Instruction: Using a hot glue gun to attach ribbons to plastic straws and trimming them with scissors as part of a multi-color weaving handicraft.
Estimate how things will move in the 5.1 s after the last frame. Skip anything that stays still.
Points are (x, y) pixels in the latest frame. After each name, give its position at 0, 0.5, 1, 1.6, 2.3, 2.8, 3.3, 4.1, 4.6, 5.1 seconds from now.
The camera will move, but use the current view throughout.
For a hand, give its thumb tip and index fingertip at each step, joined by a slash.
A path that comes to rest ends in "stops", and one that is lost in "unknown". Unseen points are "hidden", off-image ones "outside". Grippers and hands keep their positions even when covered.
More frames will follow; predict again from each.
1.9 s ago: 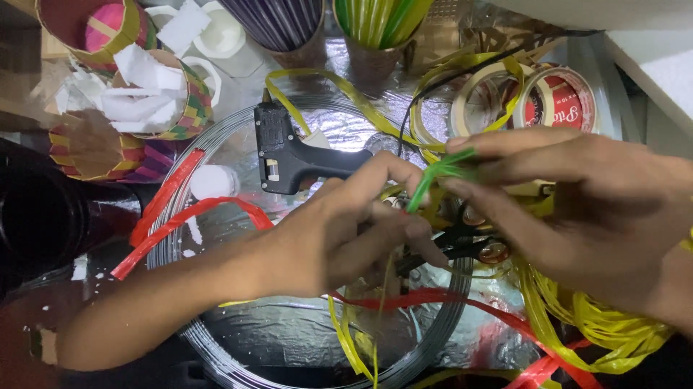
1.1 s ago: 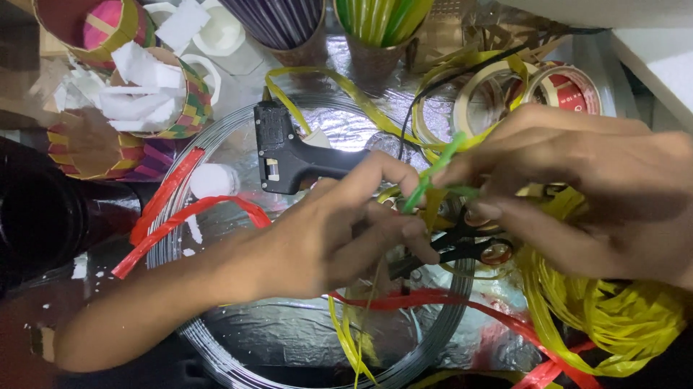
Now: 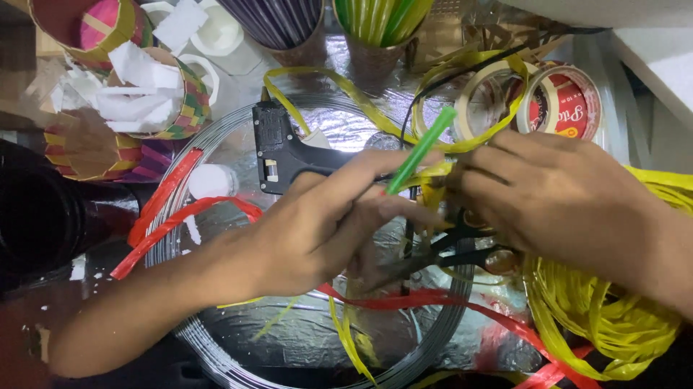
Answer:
green plastic straw with yellow tail: (418, 153) (426, 162) (428, 165) (409, 150) (410, 153) stops
cream utility knife: hidden (483, 189) (543, 152) (532, 159) (518, 169) (517, 169) (524, 171) (494, 200) (492, 210) (491, 205)
left hand: (386, 204)/(424, 149) (392, 204)/(433, 125) (395, 207)/(422, 169) (391, 196)/(411, 167) (394, 201)/(407, 165) (392, 199)/(403, 160) (392, 200)/(403, 161) (391, 200)/(403, 165) (390, 195)/(401, 207) (386, 195)/(397, 202)
right hand: (482, 198)/(472, 189) (510, 197)/(508, 185) (556, 182)/(538, 107) (548, 202)/(532, 117) (530, 217)/(520, 138) (535, 218)/(523, 143) (539, 222)/(533, 146) (507, 234)/(484, 162) (502, 245)/(476, 166) (512, 239)/(484, 166)

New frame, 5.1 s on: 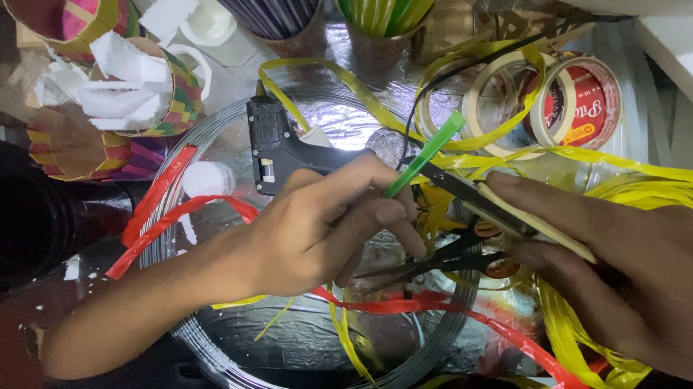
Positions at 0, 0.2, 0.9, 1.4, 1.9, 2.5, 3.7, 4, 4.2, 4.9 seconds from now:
green plastic straw with yellow tail: (422, 157) (420, 155) (423, 157) (427, 161) (430, 169) (423, 154) (420, 156) (428, 173) (443, 201) (420, 150)
cream utility knife: (504, 211) (501, 207) (493, 210) (492, 210) (484, 213) (488, 210) (477, 213) (475, 207) (474, 211) (484, 206)
left hand: (391, 204)/(402, 210) (392, 205)/(404, 208) (395, 204)/(407, 206) (390, 202)/(397, 211) (396, 210)/(406, 220) (390, 201)/(399, 209) (392, 207)/(403, 219) (395, 220)/(401, 218) (400, 234)/(413, 223) (391, 200)/(424, 187)
right hand: (526, 249)/(496, 169) (521, 250)/(496, 168) (515, 252)/(490, 167) (517, 251)/(490, 168) (505, 261)/(485, 171) (514, 254)/(490, 171) (498, 263)/(483, 177) (499, 244)/(485, 177) (494, 233)/(479, 190) (496, 244)/(468, 175)

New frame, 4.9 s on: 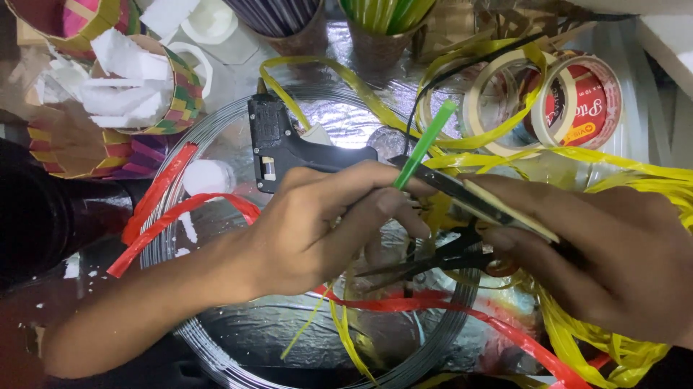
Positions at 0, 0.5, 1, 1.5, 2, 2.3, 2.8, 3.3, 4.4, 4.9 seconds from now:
green plastic straw with yellow tail: (422, 148) (412, 136) (405, 163) (447, 232) (452, 236) (453, 234) (427, 196) (416, 203) (436, 239) (366, 226)
cream utility knife: (485, 204) (541, 164) (478, 176) (467, 156) stops
black-handled scissors: (440, 259) (440, 259) (440, 259) (440, 259) (440, 259) (440, 259) (433, 263) (431, 262) (504, 199) (575, 281)
left hand: (393, 198)/(426, 185) (389, 193)/(416, 184) (394, 221)/(414, 172) (424, 273)/(441, 233) (426, 273)/(442, 242) (428, 278)/(442, 239) (407, 245)/(439, 147) (395, 246)/(434, 164) (394, 250)/(421, 231) (300, 208)/(338, 189)
right hand: (498, 242)/(470, 174) (549, 212)/(515, 150) (507, 206)/(483, 149) (479, 250)/(473, 195) (496, 262)/(485, 213) (489, 258)/(487, 224) (482, 290)/(441, 265) (481, 258)/(455, 238) (490, 264)/(495, 200) (590, 322)/(595, 310)

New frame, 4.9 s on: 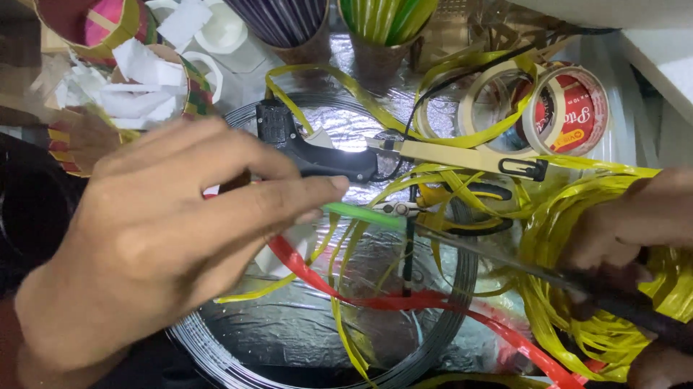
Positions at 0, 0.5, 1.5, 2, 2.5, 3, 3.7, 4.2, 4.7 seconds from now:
green plastic straw with yellow tail: (363, 214) (358, 209) (388, 227) (394, 235) (405, 237) (404, 234) (403, 231) (404, 236) (406, 239)
black-handled scissors: (568, 283) (554, 279) (540, 284) (537, 287) stops
left hand: (304, 196)/(338, 180) (310, 183)/(334, 175) (333, 191)/(370, 189) (364, 214)/(375, 191) (377, 226)/(360, 209) (376, 223)/(347, 214) (372, 222)/(361, 206) (370, 227)/(363, 207) (371, 229)/(365, 208)
right hand: (584, 324)/(589, 312) (604, 379)/(569, 309) (580, 383)/(541, 301) (586, 383)/(538, 308) (589, 370)/(537, 301) (582, 369)/(536, 295) (589, 367)/(532, 295) (585, 370)/(537, 300) (581, 374)/(537, 303)

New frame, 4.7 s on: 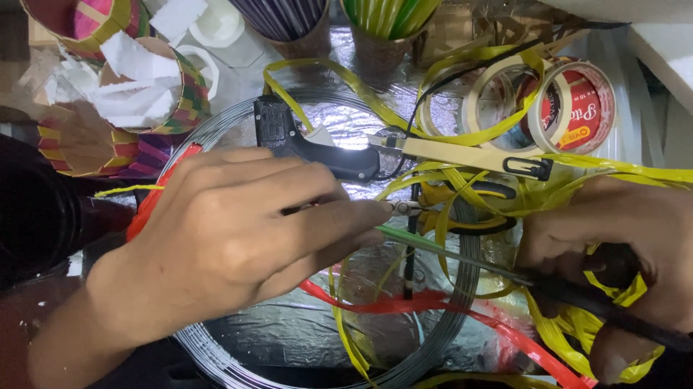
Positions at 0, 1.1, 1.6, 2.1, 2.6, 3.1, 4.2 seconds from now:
green plastic straw with yellow tail: (412, 239) (408, 236) (397, 233) (403, 238) (403, 238) (404, 238) (409, 244)
left hand: (374, 228)/(368, 206) (376, 224)/(366, 205) (339, 218)/(365, 198) (362, 225)/(357, 206) (361, 224)/(361, 204) (363, 225)/(360, 206) (356, 226)/(372, 211)
right hand: (590, 377)/(543, 302) (573, 366)/(536, 291) (583, 368)/(544, 288) (588, 369)/(542, 289) (582, 371)/(545, 291) (583, 374)/(540, 294) (579, 373)/(535, 288)

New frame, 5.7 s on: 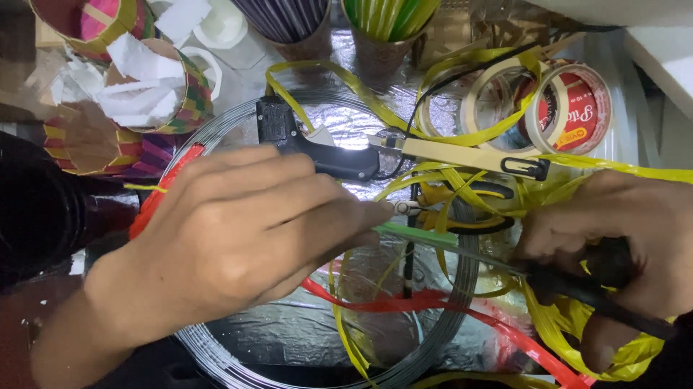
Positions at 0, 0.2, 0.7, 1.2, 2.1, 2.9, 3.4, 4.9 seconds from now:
green plastic straw with yellow tail: (416, 234) (433, 218) (453, 209) (445, 213) (442, 220) (443, 224) (444, 229) (430, 237)
black-handled scissors: (547, 279) (568, 263) (567, 239) (563, 242) (564, 250) (564, 252) (558, 254) (560, 270)
left hand: (376, 212)/(362, 209) (377, 183)/(381, 187) (370, 164)/(399, 171) (376, 180)/(400, 181) (364, 174)/(397, 186) (370, 183)/(396, 195) (376, 191)/(397, 196) (335, 181)/(390, 196)
right hand: (583, 371)/(536, 285) (588, 360)/(555, 276) (605, 323)/(546, 254) (611, 330)/(540, 259) (622, 349)/(547, 265) (621, 348)/(538, 265) (606, 350)/(538, 270) (623, 371)/(545, 283)

